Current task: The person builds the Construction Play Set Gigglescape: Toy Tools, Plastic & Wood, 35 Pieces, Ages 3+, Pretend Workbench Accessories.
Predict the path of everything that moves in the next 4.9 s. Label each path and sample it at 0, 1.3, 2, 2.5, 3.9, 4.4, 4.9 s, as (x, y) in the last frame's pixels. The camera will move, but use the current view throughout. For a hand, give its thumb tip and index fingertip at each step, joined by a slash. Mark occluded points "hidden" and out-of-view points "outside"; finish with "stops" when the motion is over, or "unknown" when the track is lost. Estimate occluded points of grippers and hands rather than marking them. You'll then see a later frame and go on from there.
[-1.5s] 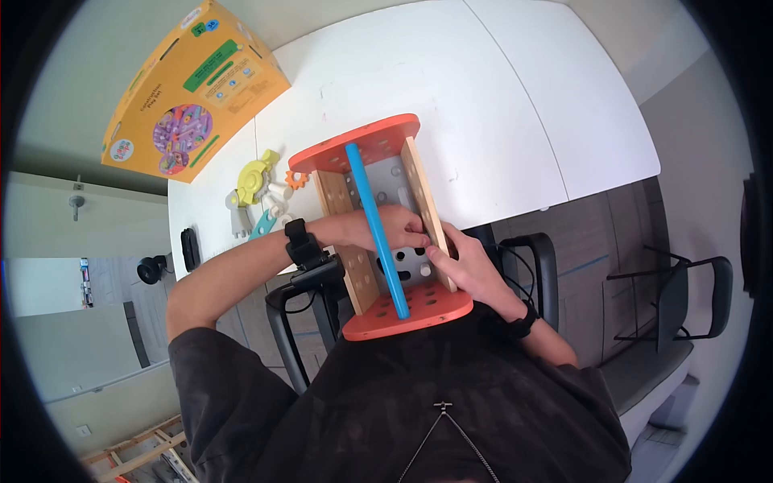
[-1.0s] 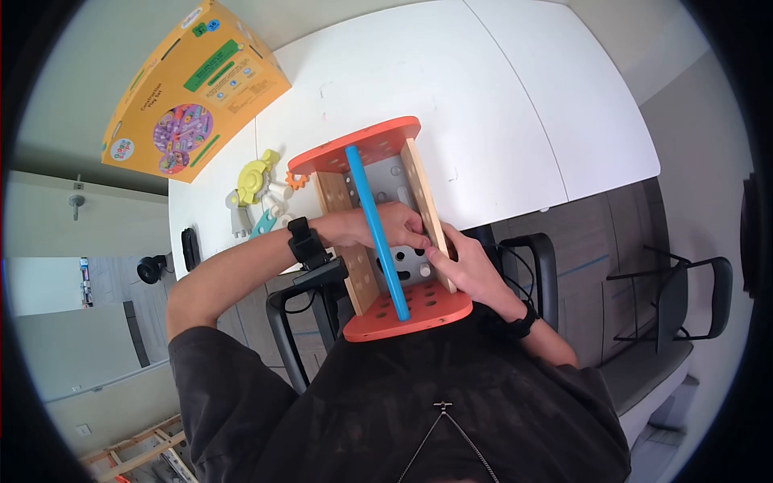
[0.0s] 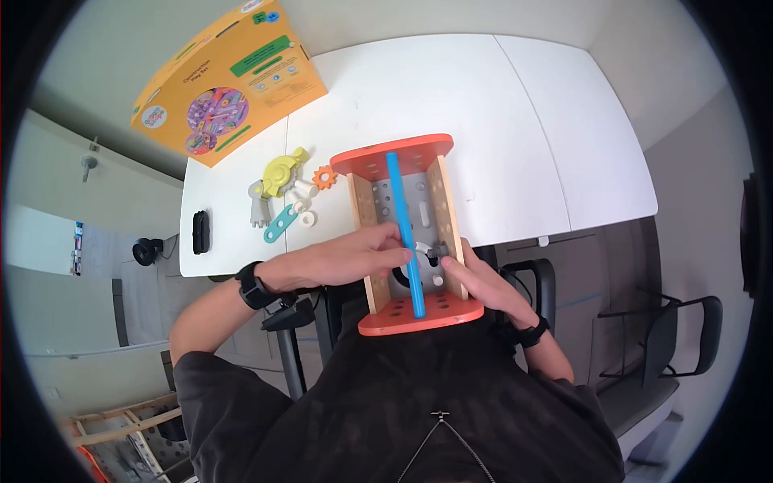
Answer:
wooden toy workbench with orange ends: (406, 232) (409, 142) (400, 143) stops
orange gear: (324, 178) (324, 178) (311, 174) (300, 171) (397, 223) (388, 205) (391, 200)
white toy bolt: (306, 188) hidden hidden hidden (397, 224) (388, 203) (391, 199)
left hand: (409, 256)/(411, 253) (310, 204)/(312, 192) (319, 185)/(324, 174) (297, 188)/(295, 176) (390, 233)/(385, 209) (384, 216)/(368, 157) (391, 211)/(371, 156)
right hand: (442, 261)/(447, 238) (461, 171)/(424, 161) (448, 177)/(410, 168) (431, 210)/(425, 174) (408, 217)/(390, 202) (389, 215)/(378, 195) (398, 210)/(396, 192)

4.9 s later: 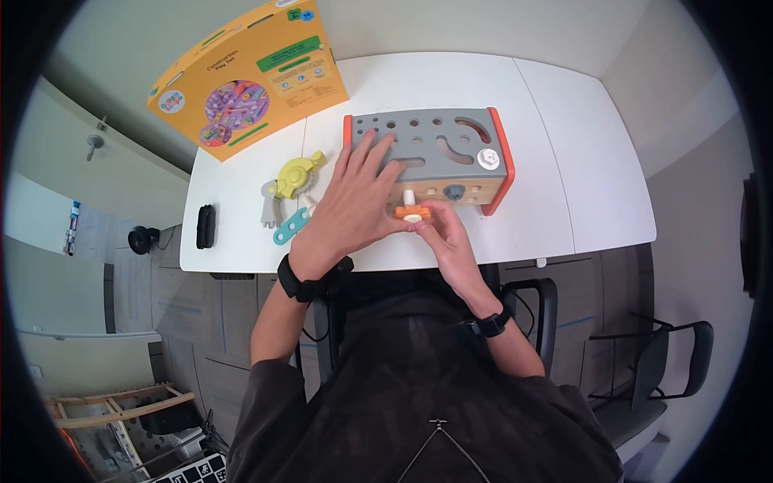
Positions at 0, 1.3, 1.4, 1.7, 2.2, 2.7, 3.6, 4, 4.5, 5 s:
wooden toy workbench with orange ends: (428, 157) (428, 166) (428, 165) (430, 167) (433, 172) (433, 172) (433, 172) (438, 168) (444, 169) (435, 178)
orange gear: (412, 213) (413, 212) (414, 210) (416, 210) (433, 216) (435, 211) (435, 211) (442, 209) (446, 209) (426, 153)
white toy bolt: (412, 211) (415, 217) (415, 215) (416, 215) (434, 221) (438, 218) (438, 218) (446, 215) (449, 214) (429, 148)
white toy bolt: (310, 203) (310, 203) (310, 203) (310, 203) hidden hidden (335, 172) (339, 172) (355, 166) (362, 200)
left hand: (413, 223)/(398, 168) (416, 222)/(401, 186) (415, 220)/(399, 185) (412, 215)/(403, 182) (309, 212)/(299, 209) (322, 203)/(307, 203) (325, 183)/(326, 159) (332, 182)/(330, 159) (332, 153)/(346, 139) (334, 163)/(357, 154)
right hand: (419, 223)/(417, 205) (420, 223)/(417, 204) (421, 222)/(419, 204) (422, 221)/(420, 202) (434, 227)/(440, 205) (445, 236)/(458, 210) (503, 219)/(509, 206) (502, 215)/(512, 207) (500, 217)/(500, 200) (539, 190)/(534, 177)

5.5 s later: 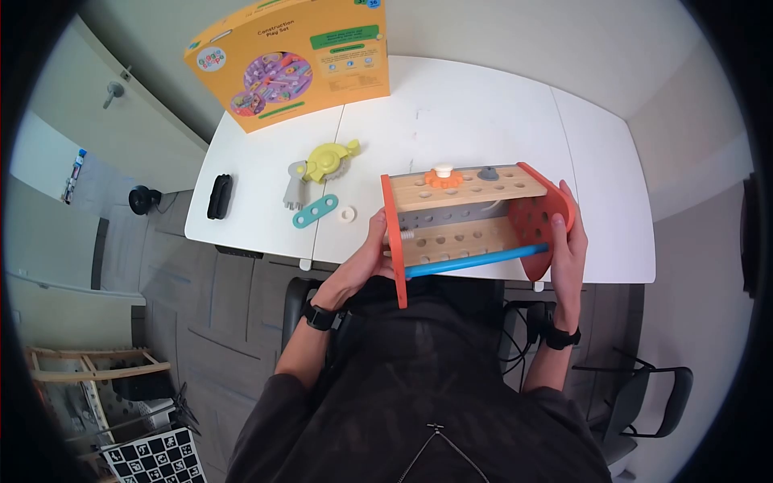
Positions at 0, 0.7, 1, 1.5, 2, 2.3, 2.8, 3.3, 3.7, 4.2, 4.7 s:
wooden toy workbench with orange ends: (473, 225) (470, 206) (469, 200) (469, 192) stops
orange gear: (443, 179) (442, 154) (441, 149) hidden hidden hidden hidden hidden hidden hidden hidden
white toy bolt: (443, 171) (442, 150) (443, 148) (444, 148) (444, 152) stops
white toy bolt: (403, 235) (404, 217) hidden hidden hidden hidden hidden (414, 206) hidden hidden hidden
white toy nut: (348, 214) (345, 216) (348, 211) (446, 200) (449, 200) (448, 210) (433, 212) (417, 204) stops
left hand: (378, 212)/(394, 210) (347, 215)/(335, 201) (349, 214)/(343, 209) (442, 203)/(448, 189) (446, 208)/(457, 188) (445, 214)/(459, 194) (426, 186)/(403, 126) (412, 178)/(393, 154) stops
right hand: (558, 211)/(562, 183) (549, 172)/(548, 153) (546, 161)/(541, 151) (542, 149)/(537, 143) (477, 203)/(472, 210) (456, 200)/(444, 213) (440, 215)/(440, 215) (426, 205)/(430, 200) (418, 210)/(421, 201) (416, 201)/(416, 203) (411, 206)/(414, 205)

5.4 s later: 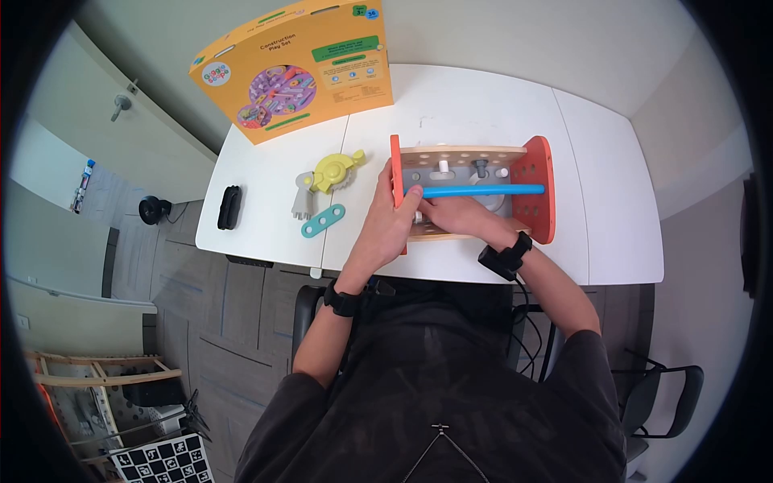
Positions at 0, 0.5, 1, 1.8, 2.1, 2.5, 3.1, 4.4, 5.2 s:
right hand: (407, 204)/(415, 200) (410, 207)/(410, 202) (412, 206)/(414, 200) (409, 207)/(416, 204) (408, 207)/(414, 203) (408, 205)/(413, 200) (407, 208)/(407, 206) (412, 222)/(412, 213) (412, 219)/(408, 212)

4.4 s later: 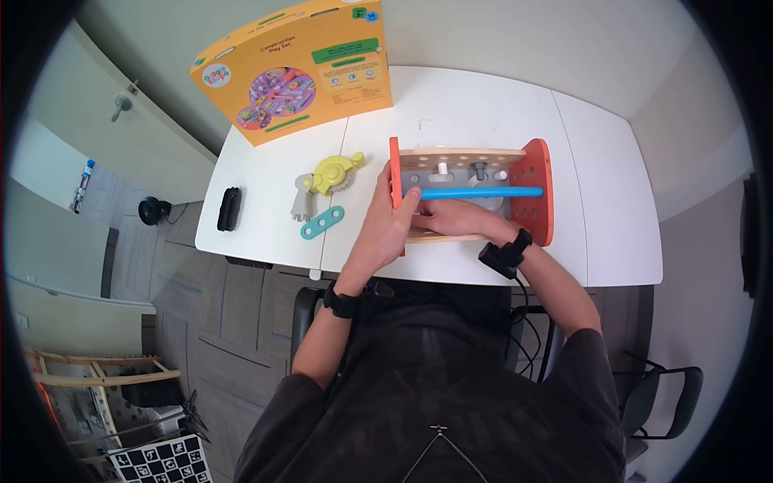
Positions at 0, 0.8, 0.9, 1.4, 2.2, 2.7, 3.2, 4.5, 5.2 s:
wooden toy workbench with orange ends: (470, 194) (470, 194) (470, 195) (472, 195) (484, 200) (479, 193) (478, 194) (475, 175) (474, 195)
orange gear: hidden hidden hidden hidden (465, 156) (460, 153) (458, 155) (458, 139) (455, 179)
white toy bolt: (442, 167) (442, 167) (442, 168) (443, 167) (466, 150) (460, 146) (459, 148) (459, 131) (456, 178)
white toy nut: hidden hidden hidden (418, 216) (413, 203) (409, 193) (409, 191) hidden hidden
left hand: (415, 191)/(392, 168) (415, 192)/(393, 168) (415, 192)/(392, 168) (418, 193)/(395, 168) (419, 234)/(405, 205) (406, 236)/(397, 213) (402, 229)/(389, 219) (379, 188)/(395, 189) (390, 250)/(390, 223)
right hand: (410, 223)/(411, 214) (410, 220)/(406, 213) (410, 220)/(406, 212) (453, 227)/(450, 218) (558, 208)/(545, 212) (555, 202)/(534, 207) (550, 209)/(529, 212) (549, 202)/(525, 205) (542, 246)/(537, 226)

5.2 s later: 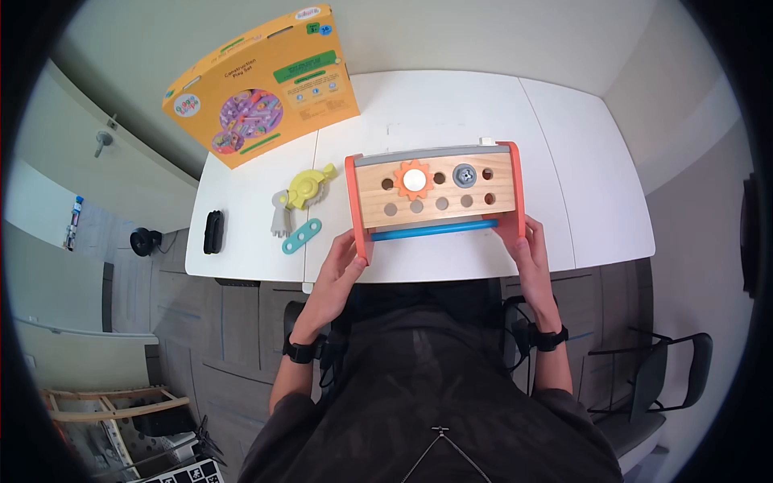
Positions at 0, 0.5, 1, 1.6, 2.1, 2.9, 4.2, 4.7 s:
wooden toy workbench with orange ends: (435, 193) (429, 195) (427, 196) (422, 203) stops
orange gear: (413, 180) (409, 214) (409, 231) (408, 240) stops
white toy bolt: (414, 179) (410, 220) (411, 241) (410, 247) stops
yellow and gray toy circular saw: (302, 191) (302, 191) (302, 191) (307, 181) (306, 130) (356, 166) (353, 174) (353, 174)
teal three-hole strip: (302, 235) (302, 235) (302, 235) (302, 235) (302, 235) (302, 235) (302, 235) (349, 220)
left hand: (364, 257)/(363, 230) (364, 264)/(358, 235) (356, 265)/(361, 242) (295, 200)/(283, 183) (338, 136)/(326, 114) (374, 165)/(363, 125) (301, 249)/(292, 237) (343, 233)/(339, 204)
right hand: (519, 234)/(513, 215) (501, 241)/(496, 223) (493, 237)/(488, 228) (531, 216)/(528, 194) (515, 165)/(499, 144) (400, 140)/(362, 126) (430, 167)/(413, 164) (403, 209)/(390, 190)

